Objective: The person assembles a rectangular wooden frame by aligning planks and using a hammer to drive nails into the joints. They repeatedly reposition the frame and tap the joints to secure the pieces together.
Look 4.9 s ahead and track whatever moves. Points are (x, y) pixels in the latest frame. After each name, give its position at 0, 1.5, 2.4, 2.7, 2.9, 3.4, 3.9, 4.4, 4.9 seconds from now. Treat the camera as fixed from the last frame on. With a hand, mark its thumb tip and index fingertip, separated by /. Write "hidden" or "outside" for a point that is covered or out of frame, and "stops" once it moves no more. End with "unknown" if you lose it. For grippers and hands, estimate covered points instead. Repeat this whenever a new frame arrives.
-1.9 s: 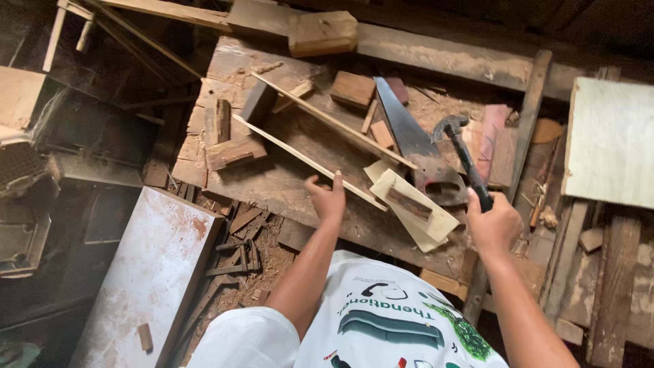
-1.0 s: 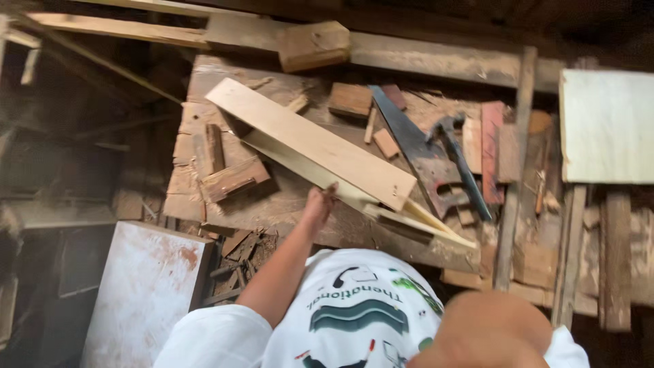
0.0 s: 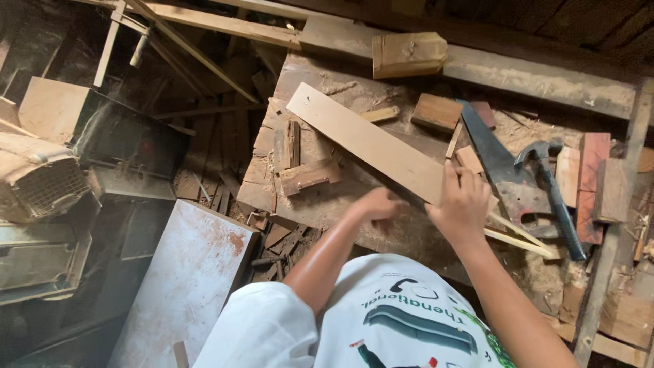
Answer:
long rectangular wooden frame: (373, 148) (359, 163) (372, 157) (375, 158) (385, 156) (463, 116) (444, 134) (394, 162) (395, 201)
short pale plank with dark block: (511, 238) (477, 254) (499, 238) (500, 237) (526, 235) outside (617, 244) (493, 263) (512, 264)
left hand: (401, 209)/(403, 210) (414, 172)/(407, 168) (428, 165)/(419, 160) (400, 189)/(429, 162) (406, 179)/(438, 151) (460, 161)/(498, 101) (425, 151)/(430, 114) (394, 138)/(402, 121) (408, 170)/(404, 172)
right hand: (429, 208)/(448, 167) (462, 268)/(487, 256) (485, 255)/(498, 248) (487, 257)/(503, 250) (513, 243)/(534, 247) outside (636, 299)/(596, 289) (483, 289)/(521, 289) (496, 299)/(497, 294)

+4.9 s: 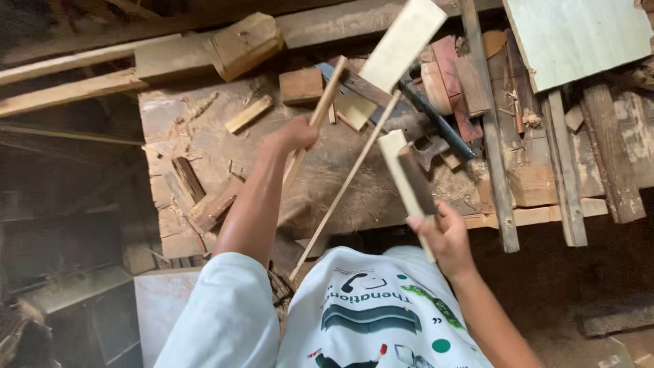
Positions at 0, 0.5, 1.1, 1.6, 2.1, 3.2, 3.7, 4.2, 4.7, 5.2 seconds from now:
claw hammer with black handle: (434, 118) (434, 118) (434, 118) (434, 118) (434, 118) (422, 222) (400, 236) (404, 234) stops
long rectangular wooden frame: (322, 169) (317, 190) (275, 182) stops
short pale plank with dark block: (411, 187) (463, 181) (424, 186) (413, 180) (411, 189) (400, 212) (405, 209) (401, 203) (405, 201) (408, 201)
left hand: (310, 139)/(309, 142) (337, 163)/(329, 161) (334, 160)/(337, 130) (382, 175)/(383, 163) (382, 182)/(385, 173) (373, 196)/(376, 189) (371, 203)/(380, 180) (371, 216)/(380, 177) (375, 215)/(376, 180) (377, 217)/(377, 183)
right hand: (413, 223)/(417, 215) (457, 222)/(453, 201) (449, 215)/(440, 177) (439, 205)/(428, 169) (432, 210)/(434, 171) (422, 256)/(426, 272) (403, 270)/(410, 278) stops

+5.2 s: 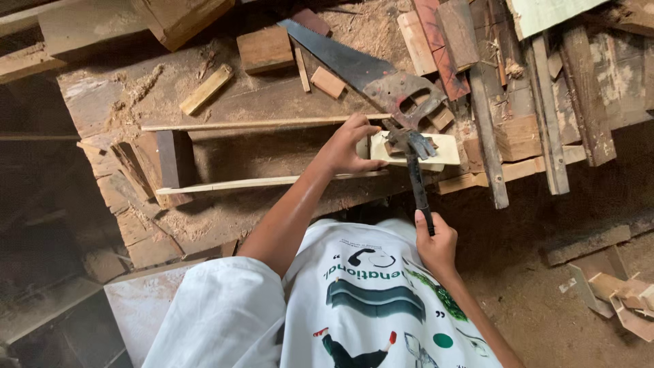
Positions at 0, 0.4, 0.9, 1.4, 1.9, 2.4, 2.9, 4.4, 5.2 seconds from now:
claw hammer with black handle: (417, 179) (426, 184) (424, 168) (433, 158) (420, 148) (420, 141) (416, 139) stops
long rectangular wooden frame: (266, 153) (266, 153) (266, 153) (270, 155) (273, 155) (270, 158) (271, 156) (275, 158) (283, 157)
short pale plank with dark block: (412, 148) (408, 153) (400, 161) (396, 155) (402, 151) (400, 154) (401, 152) (394, 158) (403, 155)
left hand: (381, 170)/(377, 133) (380, 170)/(375, 133) (379, 170)/(376, 135) (379, 114)/(367, 109) (372, 106)/(368, 110) (369, 105)/(363, 104) (369, 106)/(362, 103) (359, 115)/(348, 104) (367, 114)/(353, 103)
right hand: (417, 217)/(420, 229) (436, 216)/(441, 222) (436, 196)/(450, 207) (440, 194)/(441, 205) (434, 177)/(436, 182) (440, 164)/(444, 170) stops

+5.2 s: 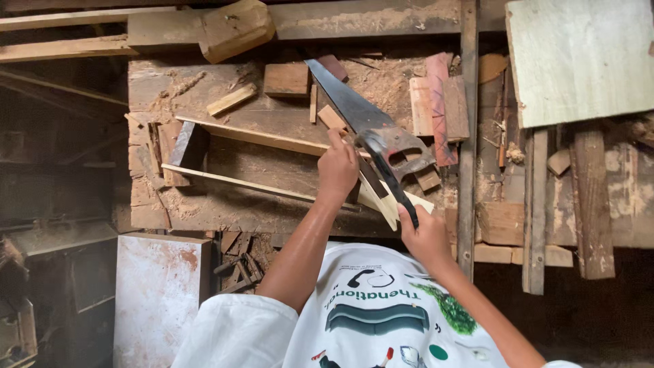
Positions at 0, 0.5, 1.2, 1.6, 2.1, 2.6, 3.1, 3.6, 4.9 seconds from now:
claw hammer with black handle: (389, 177) (386, 174) (430, 193) (415, 196) (408, 203) (403, 202) (404, 196) (423, 194) (399, 198)
left hand: (350, 144)/(340, 131) (348, 142)/(341, 131) (349, 180)/(353, 158) (350, 180)/(344, 181) (350, 177)/(340, 187) (351, 171)/(345, 179) stops
right hand: (402, 208)/(409, 217) (399, 208)/(406, 222) (437, 226)/(436, 245) (426, 233)/(431, 244) (422, 237)/(426, 244) (419, 236)/(422, 242) (417, 228)/(423, 235) (431, 229)/(435, 243) (412, 228)/(422, 234)

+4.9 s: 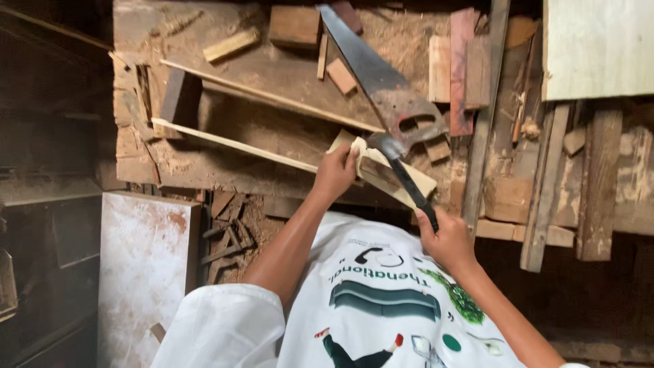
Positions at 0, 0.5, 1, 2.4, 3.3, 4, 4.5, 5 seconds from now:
claw hammer with black handle: (407, 180) (414, 177) (400, 181) (405, 179) (427, 183) (406, 187) (419, 180) (408, 182)
left hand: (355, 148)/(351, 154) (355, 149)/(348, 157) (356, 152)/(351, 159) (379, 170)/(349, 167) (381, 168)/(352, 166) stops

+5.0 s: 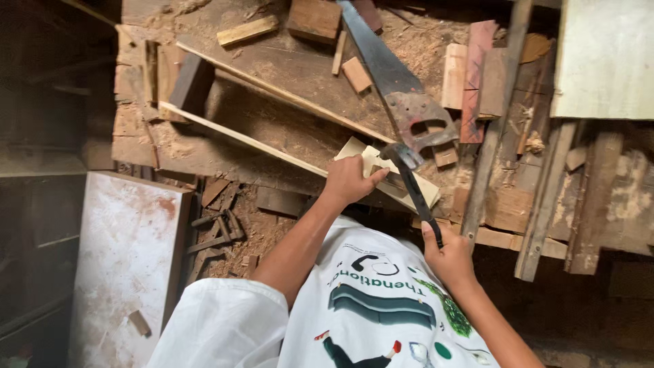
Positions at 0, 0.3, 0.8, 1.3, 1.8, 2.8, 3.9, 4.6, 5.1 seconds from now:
claw hammer with black handle: (414, 191) (412, 185) (419, 193) (427, 186) (409, 194) (414, 185) (447, 177) (444, 173) (458, 172)
right hand: (423, 228)/(426, 235) (420, 222)/(423, 232) (422, 223)/(423, 227) (428, 221)/(428, 226) (419, 228)/(424, 243) (422, 224)/(426, 241) (439, 217)/(431, 237) (441, 217)/(435, 240) (454, 209)/(443, 232)

